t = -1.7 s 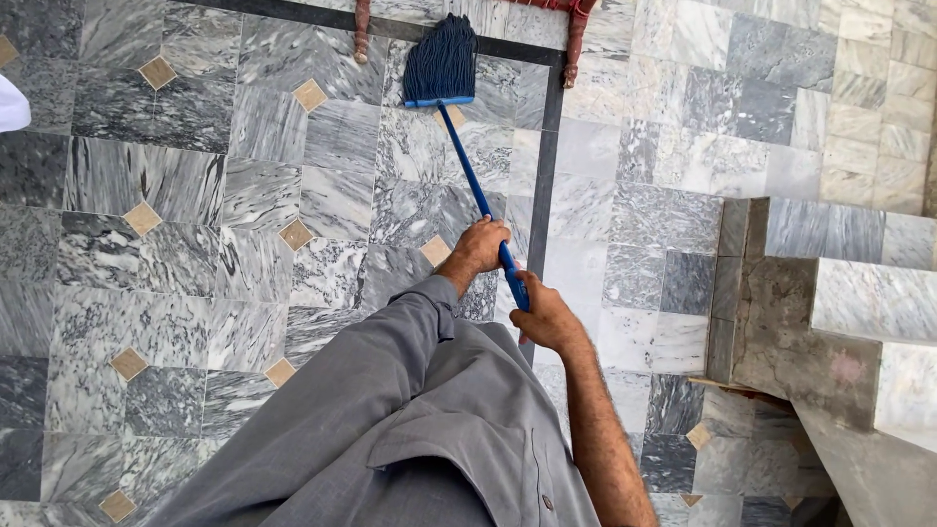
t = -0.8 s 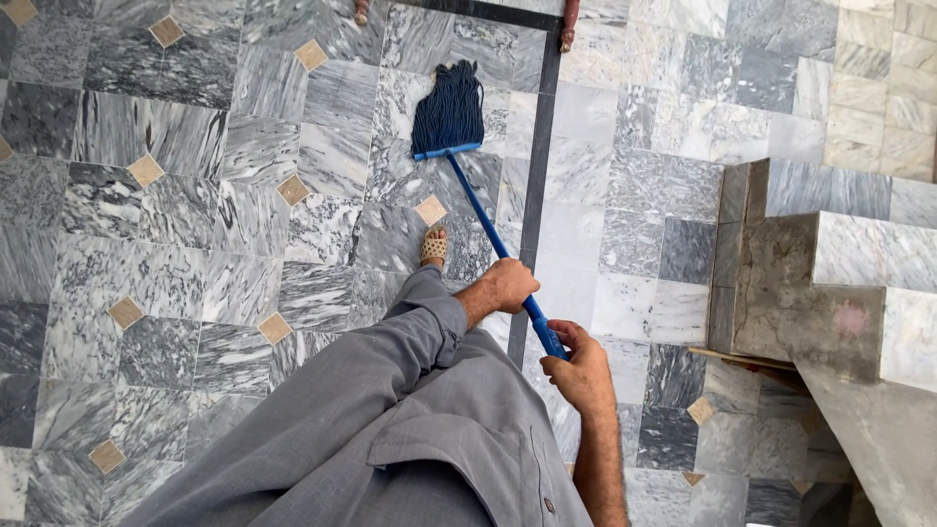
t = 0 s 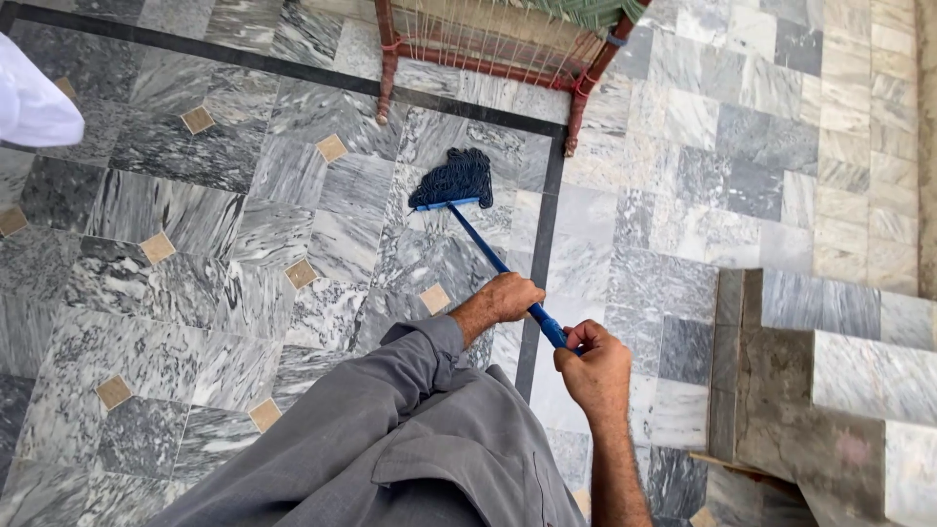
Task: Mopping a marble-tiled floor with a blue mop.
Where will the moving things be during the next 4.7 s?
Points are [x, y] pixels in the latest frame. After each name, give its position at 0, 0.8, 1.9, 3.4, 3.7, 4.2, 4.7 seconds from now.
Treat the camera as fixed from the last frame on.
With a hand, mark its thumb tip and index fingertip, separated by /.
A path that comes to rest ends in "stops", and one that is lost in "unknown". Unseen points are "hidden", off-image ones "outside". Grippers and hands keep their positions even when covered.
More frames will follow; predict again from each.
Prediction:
blue string mop: [480, 243] [465, 61] [437, 40] [439, 17] [448, 24] [420, 37] [409, 55]
left hand: [526, 313]/[529, 302] [512, 124]/[508, 115] [449, 73]/[429, 77] outside/[419, 32] outside [381, 19]/[397, 11] [381, 3]/[393, 20]
right hand: [565, 353]/[569, 349] [535, 101]/[543, 94] outside outside outside outside outside

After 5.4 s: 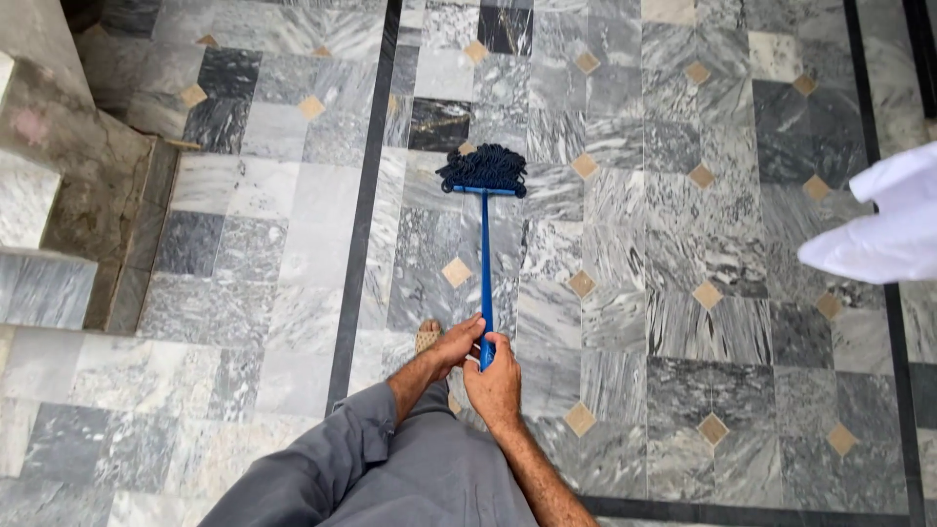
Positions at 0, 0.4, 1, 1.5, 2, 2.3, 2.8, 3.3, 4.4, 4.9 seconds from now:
blue string mop: [486, 252] [465, 150] outside outside outside outside outside outside outside outside
left hand: [484, 322]/[484, 314] [470, 221]/[478, 221] [518, 62]/[519, 74] outside outside outside outside outside outside outside
right hand: [475, 360]/[490, 335] [452, 226]/[464, 206] [511, 49]/[521, 43] outside outside outside outside outside outside outside

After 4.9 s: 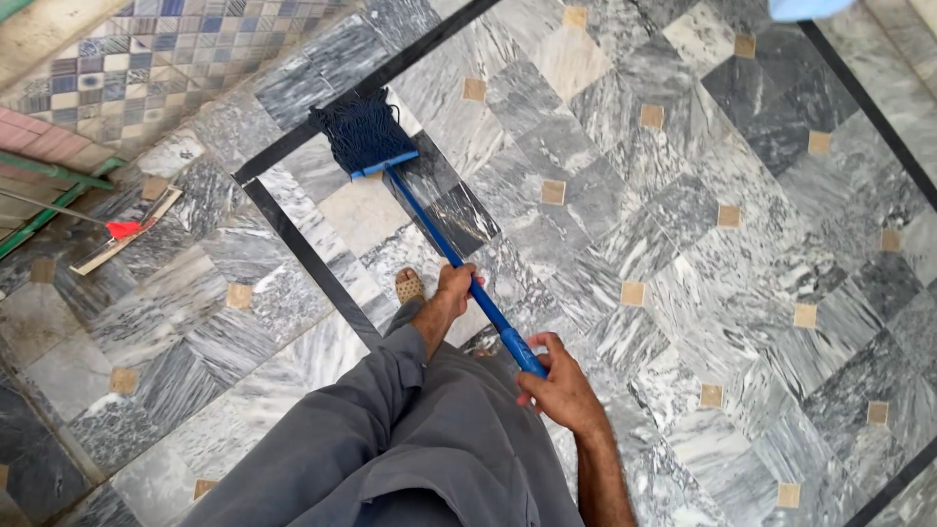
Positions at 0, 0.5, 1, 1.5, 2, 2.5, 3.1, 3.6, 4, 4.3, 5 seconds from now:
blue string mop: [427, 222] [481, 251] [504, 284] [473, 221] [412, 99] outside outside outside outside [247, 74] [220, 45]
left hand: [473, 264]/[475, 267] [503, 265]/[498, 262] [528, 330]/[517, 323] [506, 277]/[484, 263] [453, 175]/[442, 172] [402, 33]/[403, 45] outside/[394, 12] [311, 37]/[304, 30] [273, 112]/[279, 94] [216, 184]/[226, 170] [206, 147]/[220, 123]
right hand: [520, 377]/[527, 343] [577, 459]/[571, 394] [558, 463]/[562, 414] [521, 376]/[526, 330] [437, 210]/[450, 184] [378, 40]/[398, 28] outside [206, 10]/[252, 19] [124, 96]/[187, 98] [42, 180]/[110, 176] [37, 142]/[105, 150]

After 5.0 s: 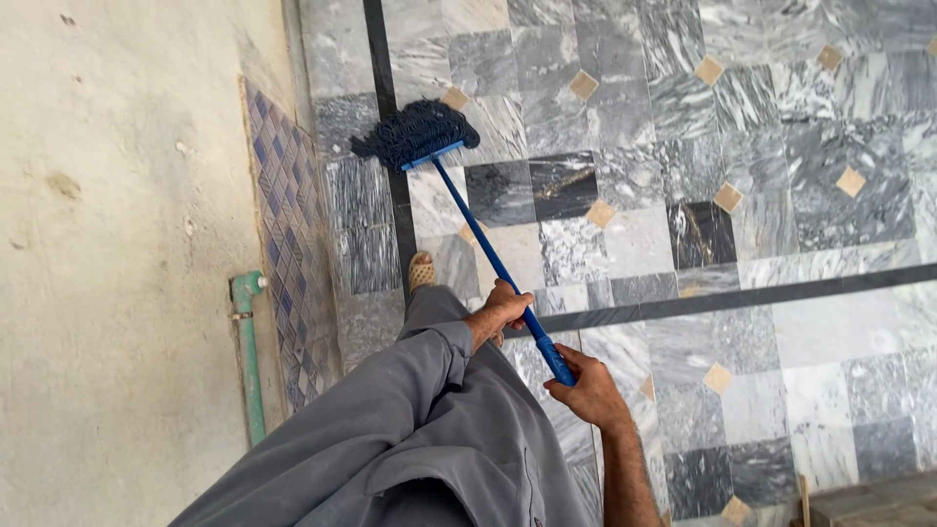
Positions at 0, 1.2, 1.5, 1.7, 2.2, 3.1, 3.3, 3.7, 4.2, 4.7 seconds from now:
blue string mop: [471, 222] outside outside outside outside outside outside outside outside outside
left hand: [530, 294]/[492, 280] [364, 43]/[367, 50] outside outside outside outside outside outside outside outside
right hand: [549, 390]/[559, 349] [330, 44]/[350, 27] outside outside outside outside outside outside outside outside

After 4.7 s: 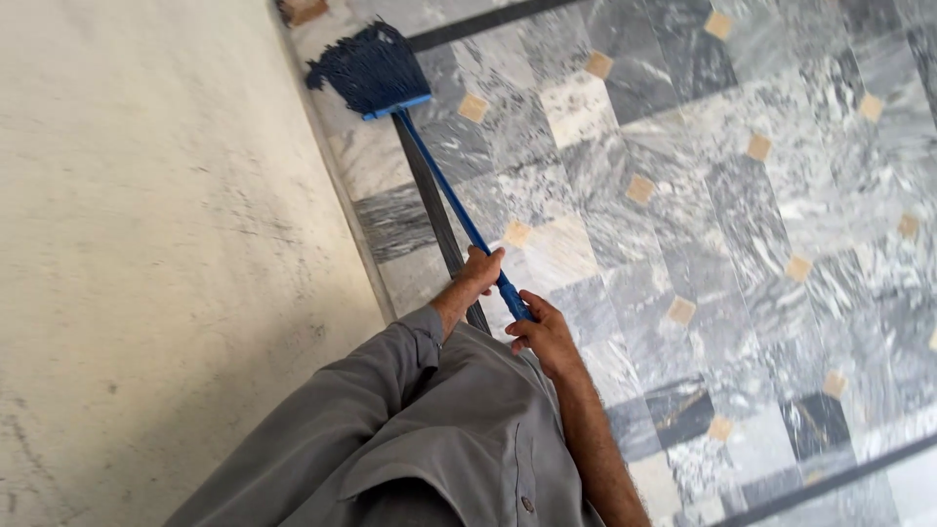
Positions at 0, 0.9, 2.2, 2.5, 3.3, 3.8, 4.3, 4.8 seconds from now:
blue string mop: [436, 173] [630, 438] [663, 426] [672, 402] [887, 304] outside outside outside
left hand: [505, 251]/[472, 250] outside [604, 480]/[590, 451] [614, 446]/[603, 419] [773, 353]/[813, 348] [871, 296]/[920, 282] outside outside
right hand: [513, 327]/[520, 295] outside outside [587, 499]/[612, 490] [788, 363]/[802, 364] [916, 286]/[919, 296] outside outside

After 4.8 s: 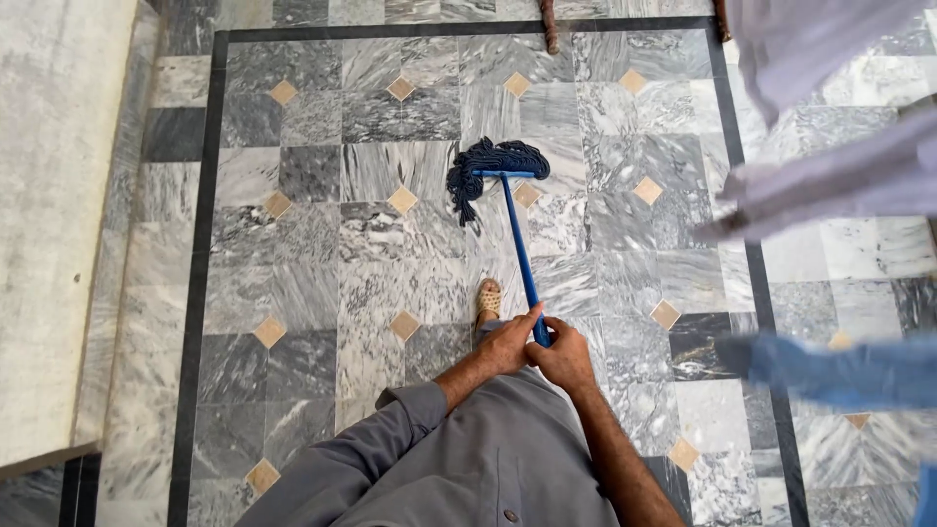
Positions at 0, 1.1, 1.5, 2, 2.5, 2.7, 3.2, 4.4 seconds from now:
blue string mop: [518, 237] outside outside outside outside outside [450, 63] [333, 381]
left hand: [537, 360]/[539, 300] [514, 27]/outside outside outside outside [501, 43]/[509, 31] [488, 180]/[491, 168] [362, 507]/[370, 485]
right hand: [532, 347]/[544, 320] outside outside outside outside [498, 34]/[509, 24] [487, 178]/[496, 158] outside/[353, 524]

